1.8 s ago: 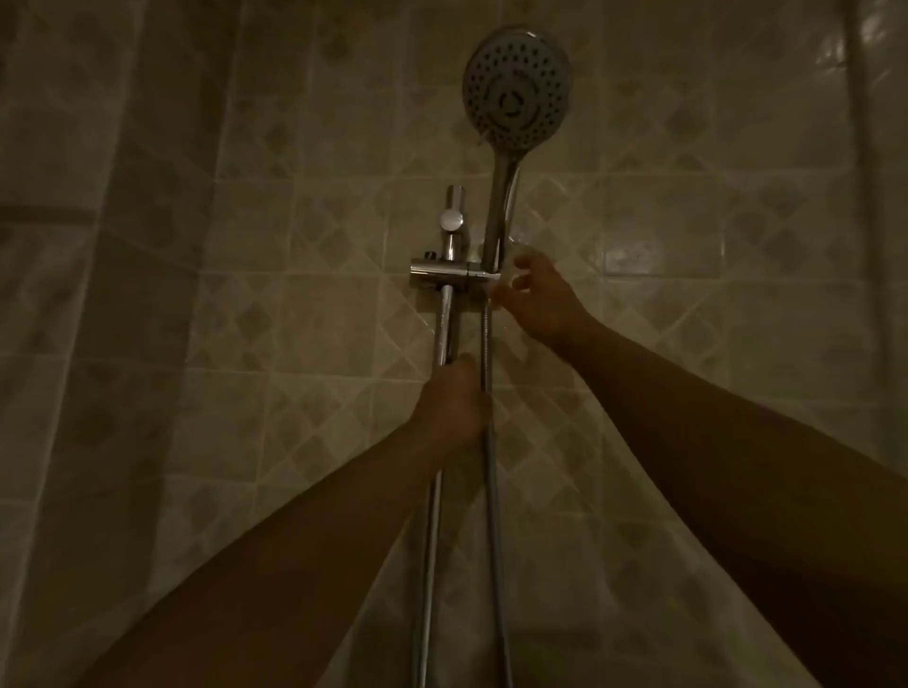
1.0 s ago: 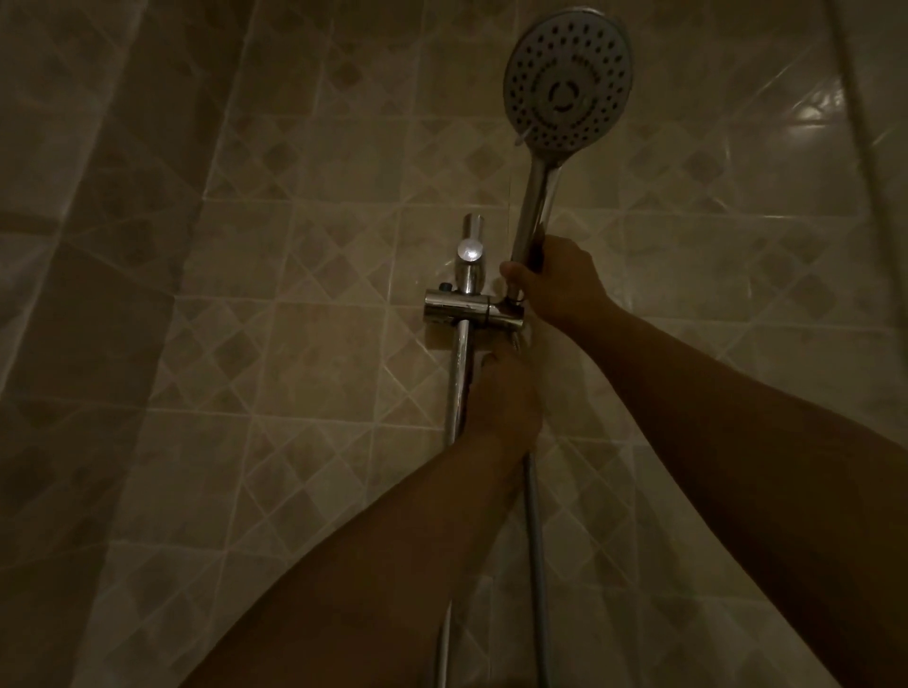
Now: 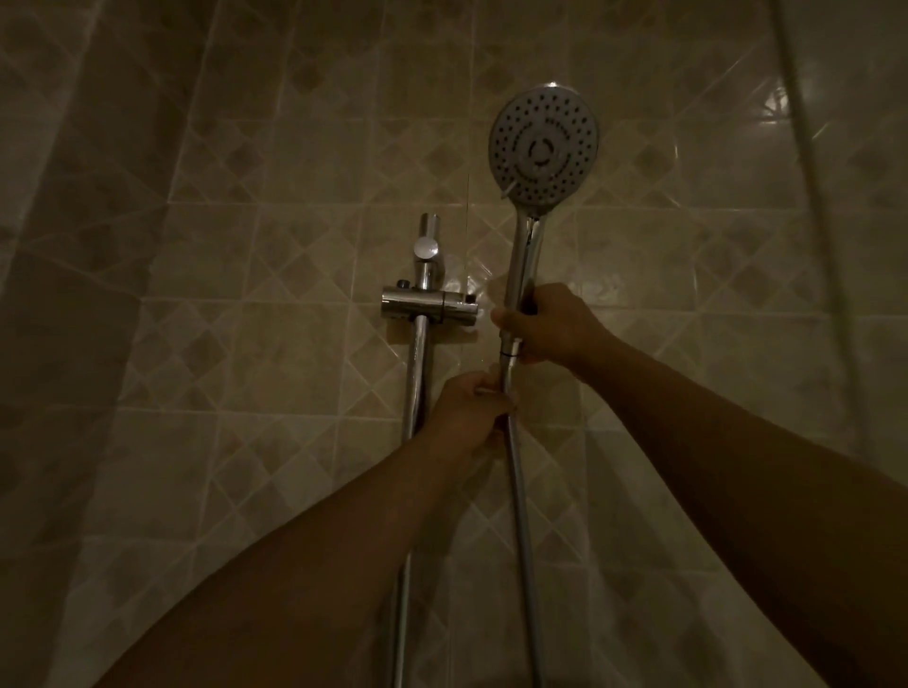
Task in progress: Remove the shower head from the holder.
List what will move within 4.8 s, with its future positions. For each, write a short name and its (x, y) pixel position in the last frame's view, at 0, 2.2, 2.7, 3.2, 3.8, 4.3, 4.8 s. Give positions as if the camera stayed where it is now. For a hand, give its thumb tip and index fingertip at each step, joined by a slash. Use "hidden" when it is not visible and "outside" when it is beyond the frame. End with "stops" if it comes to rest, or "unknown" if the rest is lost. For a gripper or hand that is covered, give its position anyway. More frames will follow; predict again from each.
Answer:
chrome handheld shower head: (535, 196) outside outside outside outside outside outside
left hand: (512, 398)/(514, 396) outside outside outside outside outside outside
right hand: (496, 310)/(506, 314) outside outside outside outside outside outside

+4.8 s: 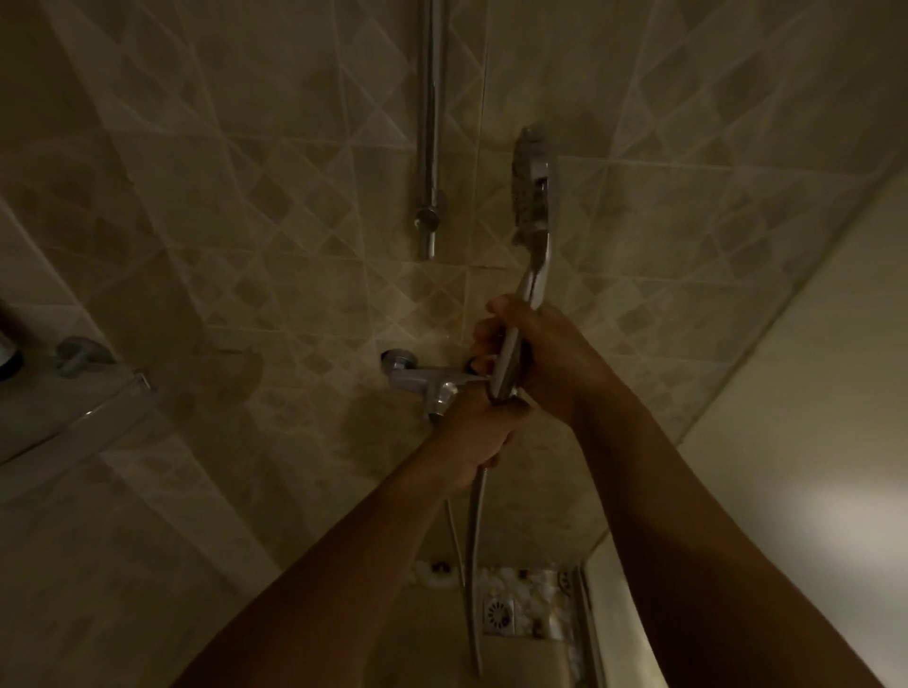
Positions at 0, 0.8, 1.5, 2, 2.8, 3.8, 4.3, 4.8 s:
chrome handheld shower head: (538, 244) (597, 247) (550, 249) (538, 255) (561, 259) (561, 246) (549, 230) (566, 246)
metal shower hose: (472, 546) (480, 557) (485, 541) (465, 555) (469, 564) (475, 552) (481, 538) (479, 540)
left hand: (524, 403)/(521, 410) (552, 417)/(537, 421) (550, 423)/(520, 430) (496, 400)/(515, 406) (505, 399)/(516, 416) (506, 396)/(523, 400) (522, 373)/(522, 386) (542, 400)/(543, 408)
right hand: (492, 307)/(484, 322) (515, 310)/(535, 328) (495, 305)/(529, 331) (471, 317)/(492, 314) (476, 315)/(501, 320) (486, 302)/(517, 304) (488, 286)/(494, 291) (511, 285)/(529, 317)

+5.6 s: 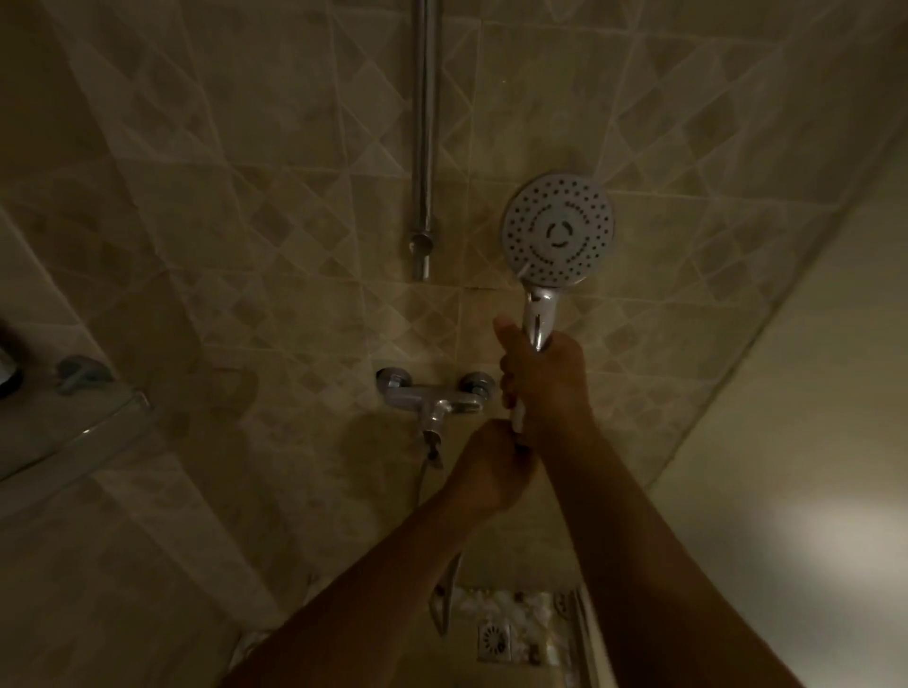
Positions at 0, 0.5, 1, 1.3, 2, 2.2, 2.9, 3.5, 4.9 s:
chrome handheld shower head: (545, 281) (561, 248) (558, 231) (564, 222) (533, 170) (543, 103) outside outside outside
metal shower hose: (450, 584) (489, 539) (470, 486) (464, 471) (459, 333) (480, 288) (538, 97) outside outside
left hand: (518, 438)/(528, 447) (533, 400)/(533, 408) (534, 371)/(530, 376) (530, 359)/(519, 358) (502, 163)/(500, 150) (526, 88)/(534, 71) outside outside outside
right hand: (500, 322)/(512, 344) (506, 286)/(520, 308) (506, 267)/(512, 295) (512, 261)/(516, 283) (484, 219)/(484, 231) (491, 166)/(484, 172) outside outside outside

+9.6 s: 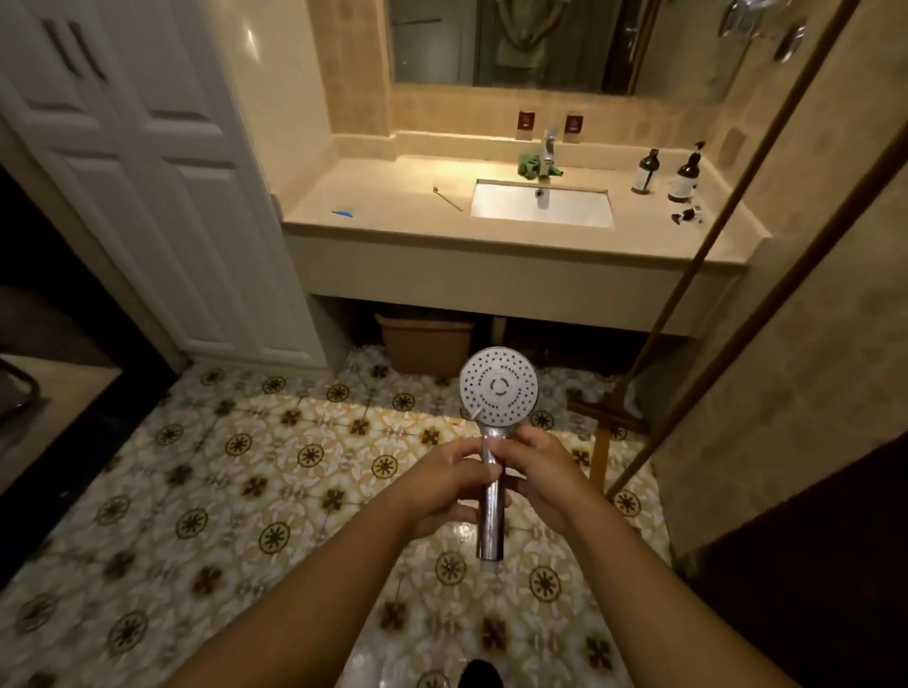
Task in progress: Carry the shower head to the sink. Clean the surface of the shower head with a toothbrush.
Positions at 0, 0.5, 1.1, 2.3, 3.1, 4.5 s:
chrome handheld shower head: (495, 427) (438, 279) (441, 196) (434, 183) (437, 191) (452, 180)
pale toothbrush: (448, 200) (448, 200) (448, 200) (448, 196) (462, 199) (459, 181)
left hand: (499, 472)/(508, 455) (439, 301)/(443, 298) (444, 208)/(445, 210) (439, 186)/(438, 191) (439, 198)/(442, 197) (451, 178)/(454, 185)
right hand: (490, 445)/(483, 435) (435, 286)/(433, 286) (439, 199)/(437, 200) (452, 192)/(456, 192) (469, 198)/(471, 199) (464, 172)/(462, 189)

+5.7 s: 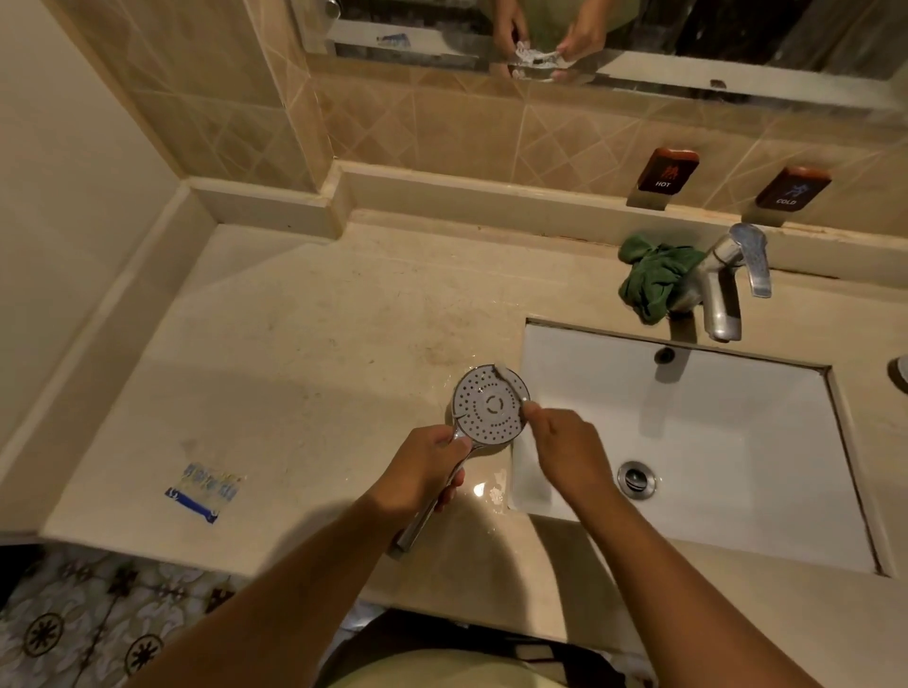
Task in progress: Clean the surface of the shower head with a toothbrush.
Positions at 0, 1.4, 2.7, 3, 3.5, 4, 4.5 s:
chrome handheld shower head: (471, 437) (481, 435) (473, 429) (470, 438) (473, 439) (470, 449) (485, 449)
pale toothbrush: (516, 392) (546, 397) (523, 432) (541, 415) (528, 437) (494, 471) (550, 412)
left hand: (466, 438)/(472, 455) (479, 436)/(480, 458) (472, 433)/(481, 453) (468, 440)/(477, 459) (471, 442)/(480, 461) (468, 451)/(477, 469) (480, 452)/(487, 471)
right hand: (528, 397)/(528, 445) (556, 408)/(564, 456) (536, 445)/(548, 494) (550, 426)/(562, 475) (539, 449)/(552, 498) (505, 476)/(513, 525) (560, 420)/(565, 468)

